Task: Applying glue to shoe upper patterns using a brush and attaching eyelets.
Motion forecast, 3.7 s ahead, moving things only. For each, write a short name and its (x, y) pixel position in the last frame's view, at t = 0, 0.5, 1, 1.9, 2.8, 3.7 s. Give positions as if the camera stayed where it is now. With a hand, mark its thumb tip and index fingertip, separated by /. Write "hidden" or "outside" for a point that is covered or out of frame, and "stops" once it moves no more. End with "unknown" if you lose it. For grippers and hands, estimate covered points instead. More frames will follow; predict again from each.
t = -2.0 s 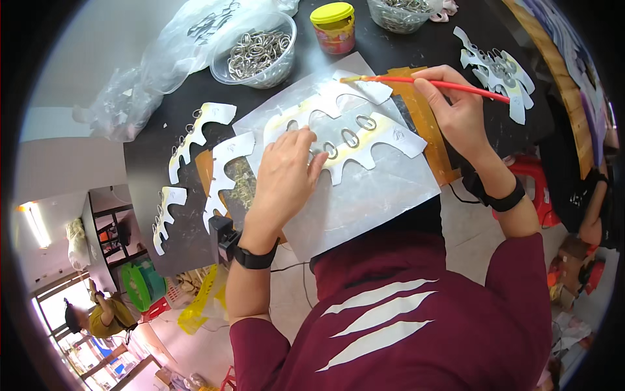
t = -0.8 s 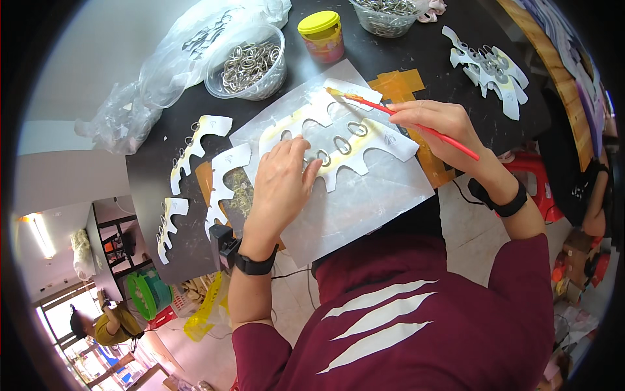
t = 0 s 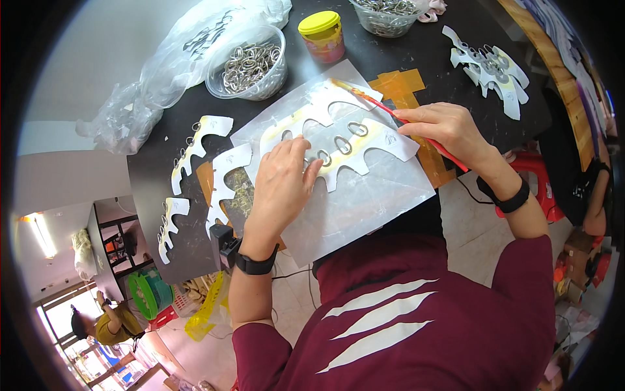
red-handled glue brush: (401, 119) (432, 98) (417, 34) (413, 11) (434, 22) (425, 59)
right hand: (416, 133)/(409, 130) (442, 108)/(430, 101) (400, 38)/(390, 26) (394, 9)/(391, 13) (446, 19)/(436, 18) (445, 59)/(431, 51)

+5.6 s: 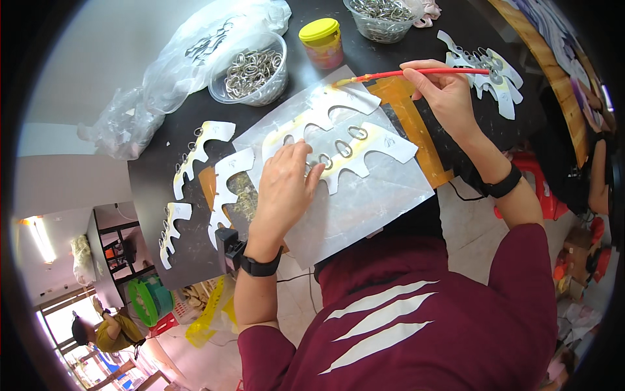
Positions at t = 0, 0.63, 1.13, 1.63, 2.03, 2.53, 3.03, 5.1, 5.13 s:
red-handled glue brush: (411, 72) (410, 87) (417, 79) (406, 91) (404, 94) (398, 97) (399, 86) (381, 95) (384, 92)
right hand: (410, 73)/(403, 69) (409, 86)/(404, 84) (414, 81)/(409, 78) (405, 90)/(400, 87) (405, 92)/(400, 89) (396, 96)/(392, 92) (396, 86)/(391, 83) (376, 94)/(372, 91) (378, 94)/(374, 90)

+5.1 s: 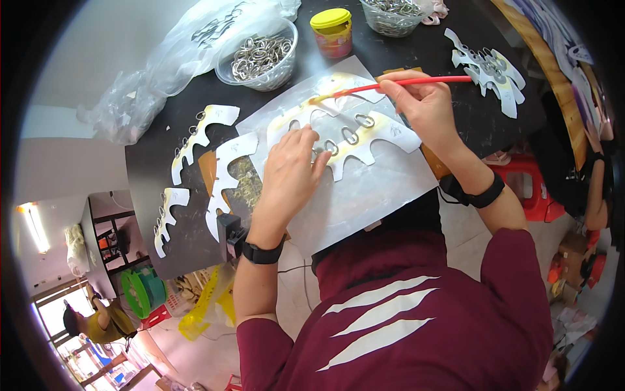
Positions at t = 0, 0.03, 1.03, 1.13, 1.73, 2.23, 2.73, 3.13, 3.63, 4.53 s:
red-handled glue brush: (390, 84) (392, 82) (368, 88) (376, 87) (354, 84) (344, 79) (336, 91) (342, 91) (372, 80) (413, 61)
left hand: (324, 155)/(313, 139) (325, 155)/(314, 140) (325, 155)/(313, 141) (319, 160)/(308, 146) (301, 171)/(288, 154) (303, 167)/(289, 155) unknown
right hand: (385, 83)/(381, 80) (387, 83)/(383, 80) (363, 89)/(359, 85) (369, 86)/(365, 83) (348, 85)/(344, 79) (336, 81)/(333, 78) (329, 94)/(327, 92) (337, 94)/(335, 89) (367, 79)/(363, 75) (413, 58)/(408, 56)

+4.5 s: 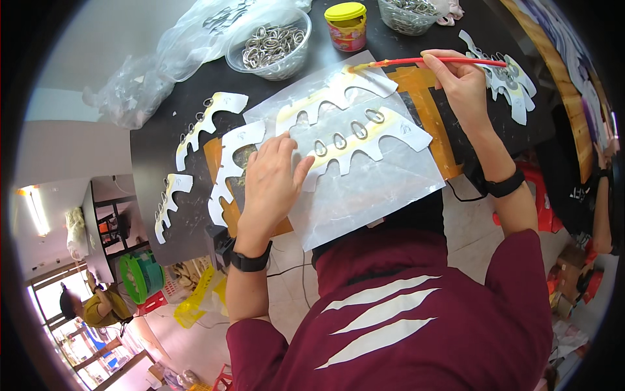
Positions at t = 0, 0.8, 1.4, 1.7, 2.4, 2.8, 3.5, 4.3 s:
red-handled glue brush: (427, 60) (421, 74) (373, 81) (418, 68) (441, 81) (449, 63) (456, 76) (451, 43)
right hand: (427, 57)/(422, 54) (419, 73)/(415, 68) (363, 85)/(360, 79) (417, 67)/(413, 62) (440, 85)/(431, 78) (458, 70)/(449, 59) (487, 66)/(472, 64) (447, 46)/(443, 34)

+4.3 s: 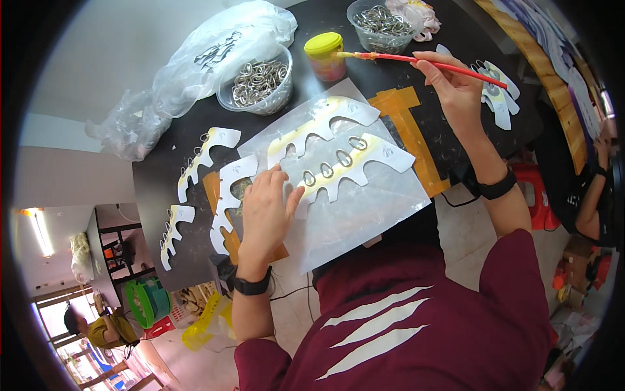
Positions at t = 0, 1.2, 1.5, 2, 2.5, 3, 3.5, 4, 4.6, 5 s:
red-handled glue brush: (423, 62) (396, 60) stops
oval metal eyelet ring: hidden hidden hidden (390, 4) (325, 102) stops
left hand: (298, 190)/(284, 179) (297, 193)/(282, 182) (296, 192)/(282, 181) (295, 189)/(281, 179) (344, 169)/(330, 152) stops
right hand: (419, 66)/(414, 54) (443, 65)/(417, 52) (392, 17)/(385, 7) (395, 4)/(395, 1) (325, 86)/(320, 83) (322, 93)/(316, 95) (325, 90)/(321, 90) (334, 98)/(322, 96) (332, 99)/(322, 92) (410, 10)/(405, 7)

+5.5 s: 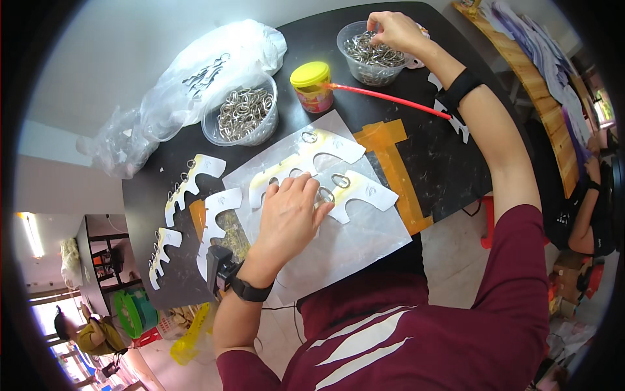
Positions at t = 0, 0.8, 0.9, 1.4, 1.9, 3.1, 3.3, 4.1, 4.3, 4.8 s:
oval metal eyelet ring: hidden (302, 149) (300, 147) (299, 147) (298, 147) (289, 154) (289, 154) hidden hidden hidden
oval metal eyelet ring: hidden hidden hidden hidden hidden hidden (248, 153) (287, 153) stops
left hand: (327, 207)/(315, 187) (333, 204)/(319, 185) (333, 204)/(320, 186) (334, 207)/(319, 187) (334, 207)/(320, 189) (307, 219)/(295, 201) (307, 214)/(294, 196) stops
right hand: (373, 38)/(374, 28) (297, 139)/(296, 138) (295, 137)/(295, 136) (300, 137)/(297, 136) (306, 148)/(296, 142) (242, 105)/(240, 98) (247, 142)/(244, 139) (284, 145)/(281, 144) (287, 152)/(284, 148) (288, 159)/(286, 151)

